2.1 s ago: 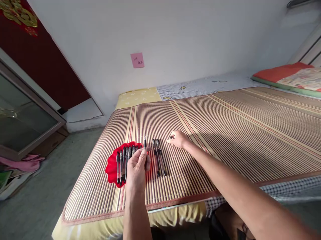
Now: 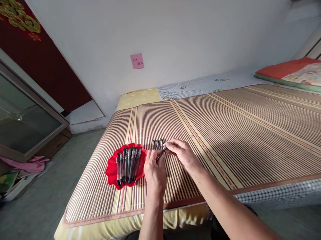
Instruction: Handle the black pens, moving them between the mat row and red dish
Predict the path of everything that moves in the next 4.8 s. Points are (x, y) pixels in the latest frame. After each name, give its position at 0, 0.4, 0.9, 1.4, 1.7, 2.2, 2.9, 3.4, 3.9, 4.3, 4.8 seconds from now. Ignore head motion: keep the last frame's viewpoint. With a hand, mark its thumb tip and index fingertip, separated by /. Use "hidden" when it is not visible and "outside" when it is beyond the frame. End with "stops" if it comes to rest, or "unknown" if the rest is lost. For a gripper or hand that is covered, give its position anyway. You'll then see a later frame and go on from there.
black pen: (160, 155) (165, 159) (166, 158) (165, 163) (168, 168) (166, 165) (150, 155) (155, 154) (158, 154) (157, 155) (158, 153)
thin pen refill: hidden hidden hidden hidden hidden hidden (188, 137) (170, 147) stops
left hand: (164, 154)/(164, 154) (166, 153)/(169, 160) (170, 154)/(167, 159) (170, 154)/(166, 161) (171, 156)/(173, 164) (168, 154)/(169, 162) (158, 153)/(159, 157) (166, 156)/(163, 161) (169, 156)/(166, 162) (168, 155)/(165, 160) (169, 153)/(167, 160)
right hand: (164, 144)/(166, 148) (166, 145)/(165, 148) (166, 147)/(163, 149) (167, 146)/(165, 149) (171, 143)/(169, 144) (172, 144)/(171, 145) (193, 127)/(194, 129) (179, 133)/(176, 135) (177, 136)/(173, 137) (174, 138)/(170, 139) (172, 139)/(166, 139)

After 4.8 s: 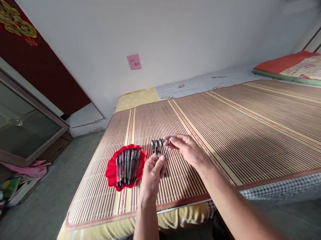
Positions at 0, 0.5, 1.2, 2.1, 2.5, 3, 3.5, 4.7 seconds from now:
black pen: (156, 153) (161, 159) (166, 165) stops
black pen: (118, 171) (118, 171) (118, 171) (118, 171) (118, 171) (118, 171) (118, 171) (114, 162)
thin pen refill: (167, 149) (160, 151) hidden hidden hidden hidden hidden hidden
left hand: (167, 154)/(165, 160) (165, 152)/(166, 162) (163, 165)/(166, 160) (166, 171)/(170, 165) (165, 171)/(168, 166) (163, 169)/(168, 168) (161, 165)/(167, 165) (116, 166)/(112, 161)
right hand: (169, 139)/(164, 140) (156, 149)/(159, 152) (166, 150)/(168, 151) (168, 157)/(165, 153) (167, 158)/(166, 155) (167, 158)/(165, 156) (167, 155)/(167, 160) (168, 148)/(169, 151)

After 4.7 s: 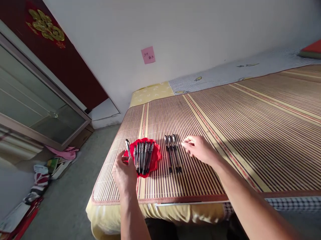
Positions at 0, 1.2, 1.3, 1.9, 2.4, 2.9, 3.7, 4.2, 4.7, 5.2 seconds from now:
black pen: (129, 152) (159, 152) (161, 152) (156, 150) (158, 151) (159, 150) (168, 147) (177, 149) (180, 153) (181, 151)
clear pen cap: hidden (215, 119) (200, 127) (179, 133) (182, 136) (179, 136) hidden hidden hidden hidden
left hand: (131, 156)/(128, 151) (163, 146)/(163, 149) (163, 146)/(164, 149) (159, 145)/(160, 148) (161, 145)/(162, 148) (163, 145)/(163, 149) (173, 149)/(170, 149) (178, 148)/(181, 152) (182, 149)/(183, 157) (183, 150)/(182, 154)
right hand: (182, 144)/(182, 147) (209, 120)/(210, 122) (191, 128)/(196, 130) (176, 135)/(179, 137) (184, 143)/(178, 132) (180, 143)/(175, 134) (175, 136)/(174, 139) (179, 137)/(179, 140) (180, 140)/(181, 142) (182, 140)/(180, 140)

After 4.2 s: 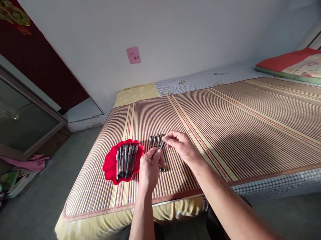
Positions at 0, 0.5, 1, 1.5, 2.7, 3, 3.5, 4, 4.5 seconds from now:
black pen: (160, 149) (163, 153) (164, 151) (163, 159) (160, 160) (165, 159) (170, 159) (168, 156) (168, 156)
thin pen refill: hidden hidden hidden (171, 140) (165, 151) (163, 150) (166, 152) hidden hidden
left hand: (162, 149)/(164, 153) (165, 149)/(167, 157) (166, 150)/(165, 154) (168, 153)/(165, 160) (162, 148)/(163, 156) (165, 149)/(166, 158) (162, 158)/(166, 155) (167, 163)/(171, 157) (167, 162)/(171, 156)
right hand: (162, 138)/(163, 140) (163, 140)/(164, 142) (164, 140)/(163, 141) (177, 126)/(175, 126) (161, 137)/(162, 138) (158, 142)/(161, 142) (163, 144)/(167, 145) (170, 149)/(170, 149) (170, 149)/(171, 150)

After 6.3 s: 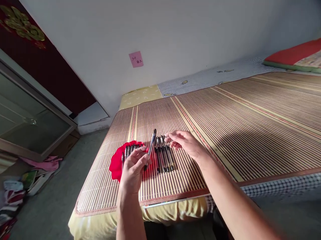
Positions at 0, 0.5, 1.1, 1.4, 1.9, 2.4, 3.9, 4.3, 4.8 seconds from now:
black pen: (150, 148) (164, 150) (151, 151) (150, 152) (150, 151) (151, 150) (158, 152) (161, 150) (163, 158)
clear pen cap: (154, 133) (168, 139) (186, 132) (175, 133) (175, 136) (171, 137) hidden hidden hidden
left hand: (148, 155)/(145, 149) (167, 150)/(165, 151) (154, 148)/(154, 152) (152, 147)/(153, 151) (153, 147)/(153, 151) (153, 147)/(153, 151) (163, 151)/(159, 151) (163, 148)/(164, 153) (165, 149)/(168, 157)
right hand: (168, 135)/(167, 139) (164, 138)/(161, 139) (181, 133)/(182, 133) (172, 136)/(174, 137) (177, 142)/(173, 136) (173, 144)/(168, 134) (159, 140)/(160, 142) (162, 140)/(162, 140) (164, 141)/(162, 141)

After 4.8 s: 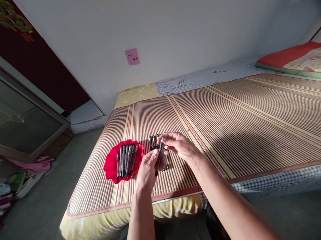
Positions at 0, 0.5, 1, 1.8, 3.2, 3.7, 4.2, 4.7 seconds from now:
black pen: (159, 157) (159, 151) (160, 151) (159, 157) (169, 156) stops
thin pen refill: hidden hidden hidden (163, 144) (168, 151) hidden hidden hidden
left hand: (161, 148)/(164, 156) (162, 148)/(159, 155) (163, 149)/(163, 156) (162, 150)/(159, 156) (164, 157)/(168, 154) (169, 162)/(174, 158) stops
right hand: (159, 140)/(158, 140) (160, 140)/(159, 140) (162, 139)/(162, 139) (166, 132)/(165, 132) (168, 142)/(170, 143) (170, 148)/(171, 145) (171, 148)/(170, 146) (171, 148)/(170, 147)

